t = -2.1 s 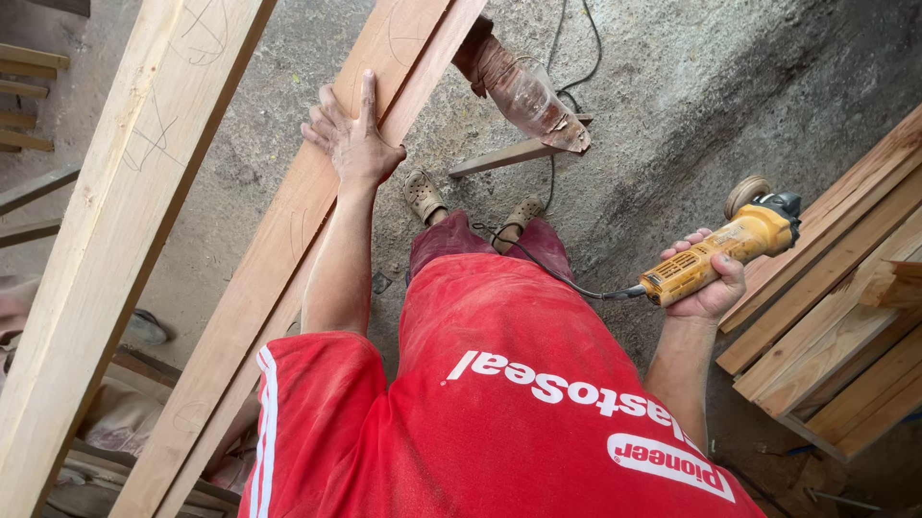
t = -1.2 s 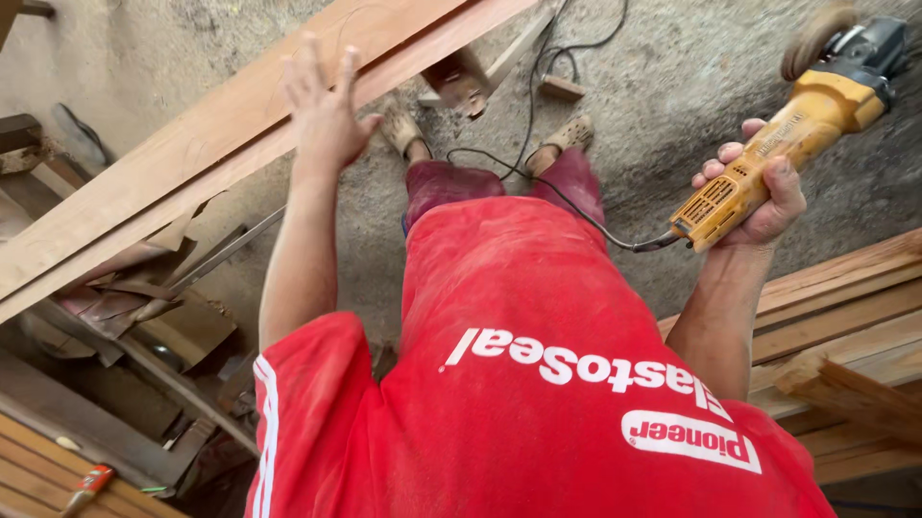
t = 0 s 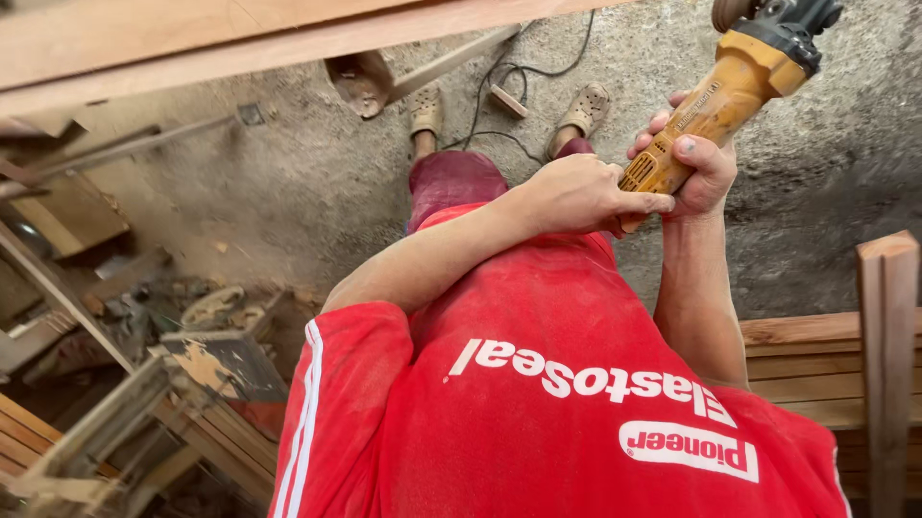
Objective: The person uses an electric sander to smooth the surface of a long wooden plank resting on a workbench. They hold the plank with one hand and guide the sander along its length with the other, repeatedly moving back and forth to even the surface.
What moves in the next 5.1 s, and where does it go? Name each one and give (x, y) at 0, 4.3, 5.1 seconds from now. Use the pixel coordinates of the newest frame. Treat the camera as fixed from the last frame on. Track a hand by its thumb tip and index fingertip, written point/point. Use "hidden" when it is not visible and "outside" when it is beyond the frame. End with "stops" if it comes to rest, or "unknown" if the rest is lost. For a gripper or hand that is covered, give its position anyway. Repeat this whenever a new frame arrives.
yellow and black electric sander: (725, 98) (588, 85) (632, 98)
left hand: (627, 226)/(674, 211) outside outside
right hand: (686, 146)/(683, 100) (558, 131)/(574, 100) (611, 151)/(620, 108)

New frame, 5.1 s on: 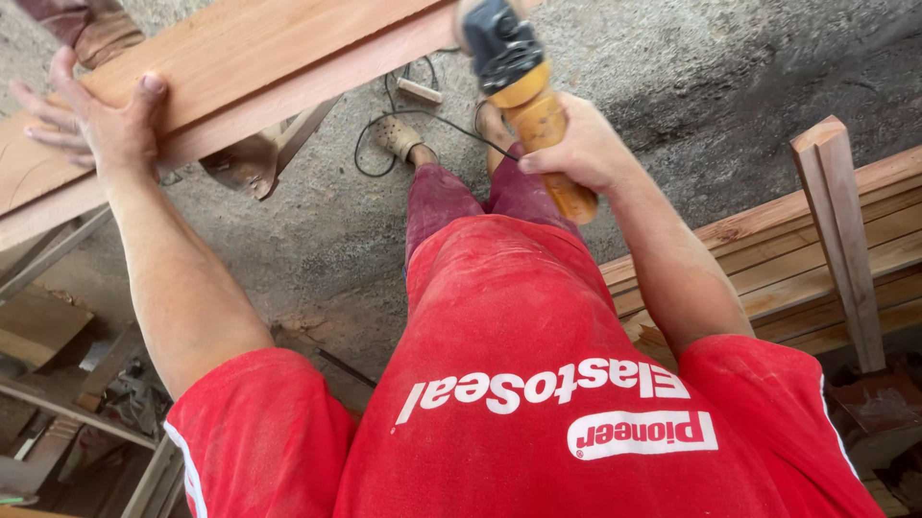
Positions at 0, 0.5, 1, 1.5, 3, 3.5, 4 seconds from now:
yellow and black electric sander: (532, 108) (739, 54) (660, 58) (764, 34) (534, 123) (573, 88) (494, 121)
left hand: (165, 89)/(70, 62) (160, 104)/(66, 66) (146, 94)/(42, 61) (152, 103)/(55, 74) (177, 73)/(83, 47) unknown
right hand: (527, 166)/(524, 117) (705, 88)/(702, 57) (646, 116)/(643, 72) (732, 79)/(729, 46) (527, 171)/(524, 125) (545, 125)/(551, 98) (489, 170)/(495, 130)

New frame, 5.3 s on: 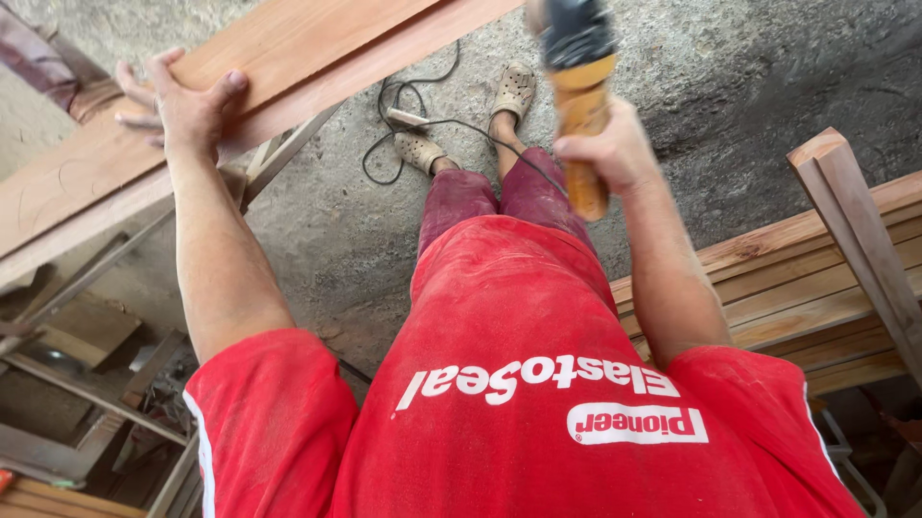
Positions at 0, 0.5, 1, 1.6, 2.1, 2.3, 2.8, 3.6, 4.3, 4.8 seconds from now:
yellow and black electric sander: (581, 92) (629, 73) (620, 73) (539, 105) (491, 116) (581, 86) (505, 124) (589, 83) (600, 71) (597, 84)
left hand: (246, 82)/(181, 55) (247, 89)/(183, 63) (252, 92)/(187, 70) (256, 91)/(202, 85) (256, 89)/(165, 66) (259, 92)/(173, 60) (250, 89)/(180, 60) (240, 85)/(174, 53) stops
right hand: (558, 144)/(562, 112) (599, 122)/(605, 87) (592, 118)/(595, 87) (522, 153)/(526, 120) (491, 171)/(492, 132) (563, 134)/(567, 100) (504, 174)/(504, 134) (569, 137)/(574, 100) (575, 123)/(579, 92) (571, 134)/(576, 96)

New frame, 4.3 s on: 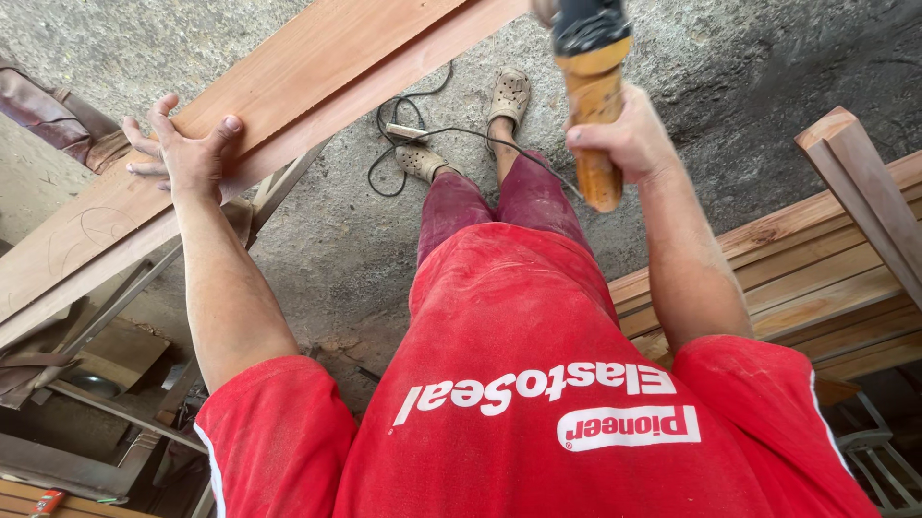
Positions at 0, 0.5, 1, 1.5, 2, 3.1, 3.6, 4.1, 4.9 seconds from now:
yellow and black electric sander: (594, 81) (592, 94) (588, 101) (586, 92) (611, 89) (457, 144) (394, 180) (438, 148) (511, 126)
left hand: (243, 126)/(178, 101) (243, 128)/(178, 104) (245, 130)/(178, 106) (245, 135)/(178, 110) (250, 136)/(182, 113) (244, 134)/(163, 121) (237, 114)/(176, 122) unknown
right hand: (573, 136)/(575, 102) (570, 147)/(572, 106) (569, 156)/(571, 118) (569, 148)/(573, 109) (594, 141)/(591, 103) (450, 197)/(456, 158) (395, 220)/(399, 184) (423, 192)/(435, 159) (486, 166)/(496, 133)

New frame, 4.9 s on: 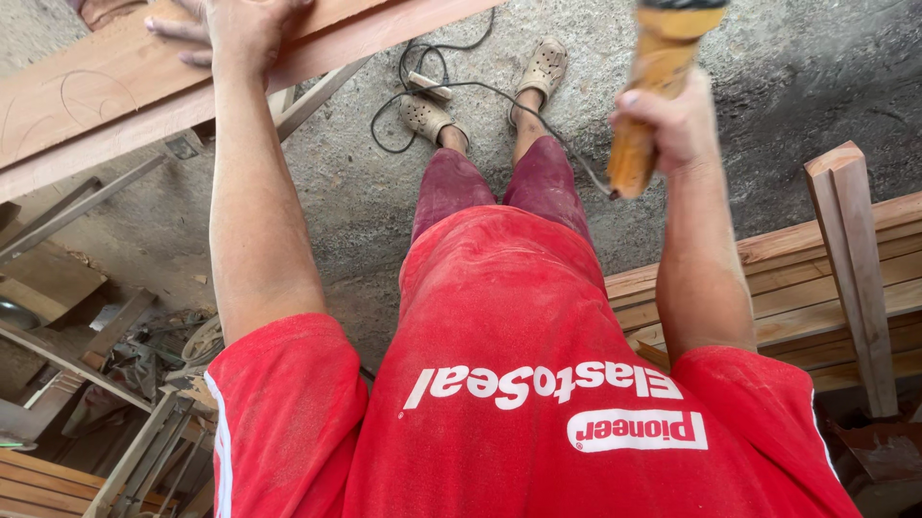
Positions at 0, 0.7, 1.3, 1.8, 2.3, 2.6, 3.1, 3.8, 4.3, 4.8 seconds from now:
yellow and black electric sander: (660, 60) (765, 23) (430, 113) (330, 148) (315, 168) (305, 166) (427, 113) (473, 90) (456, 98) (426, 107)
left hand: outside (293, 48)/(216, 30) (360, 159)/(371, 167) (330, 174)/(363, 145) (314, 197)/(348, 164) (295, 192)/(341, 161) (417, 131)/(454, 110) (465, 110)/(502, 95) (452, 123)/(476, 109) (424, 126)/(452, 102)
right hand: (620, 103)/(629, 69) (733, 71)/(728, 40) (435, 167)/(432, 134) (341, 199)/(337, 166) (325, 215)/(323, 181) (315, 210)/(319, 172) (418, 166)/(416, 134) (465, 141)/(469, 108) (451, 151)/(450, 121) (421, 155)/(418, 127)

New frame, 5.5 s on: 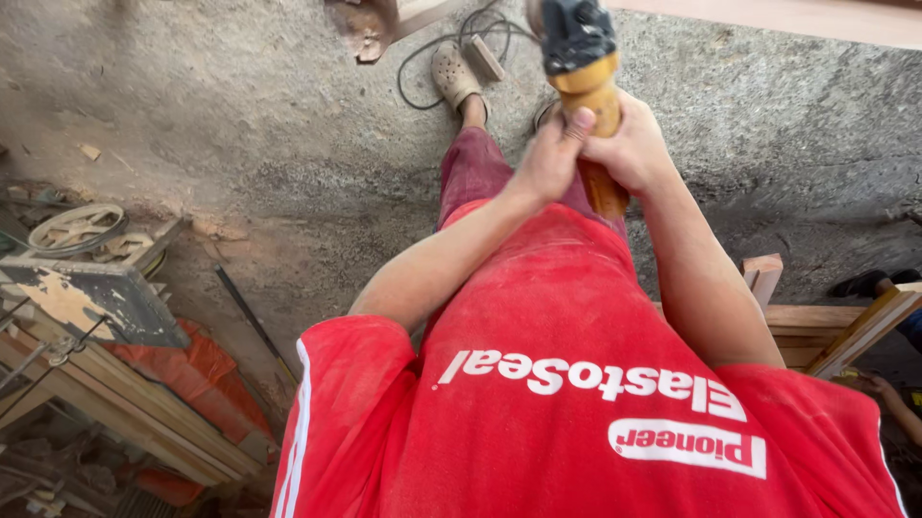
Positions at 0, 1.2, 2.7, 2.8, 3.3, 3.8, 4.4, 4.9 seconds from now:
yellow and black electric sander: (588, 92) (698, 106) (686, 91) (672, 86) (556, 76) (528, 68) (553, 77) (638, 91)
left hand: (583, 114)/(590, 103) (696, 121)/(680, 111) (686, 101)/(665, 103) (675, 102)/(660, 103) (554, 98)/(570, 98) (519, 87)/(543, 82) (547, 102)/(563, 98) (638, 111)/(627, 115)
right hand: (568, 134)/(576, 106) (672, 142)/(674, 121) (658, 127)/(658, 106) (643, 129)/(643, 106) (545, 126)/(546, 94) (513, 115)/(518, 85) (532, 124)/(536, 91) (614, 131)/(619, 101)

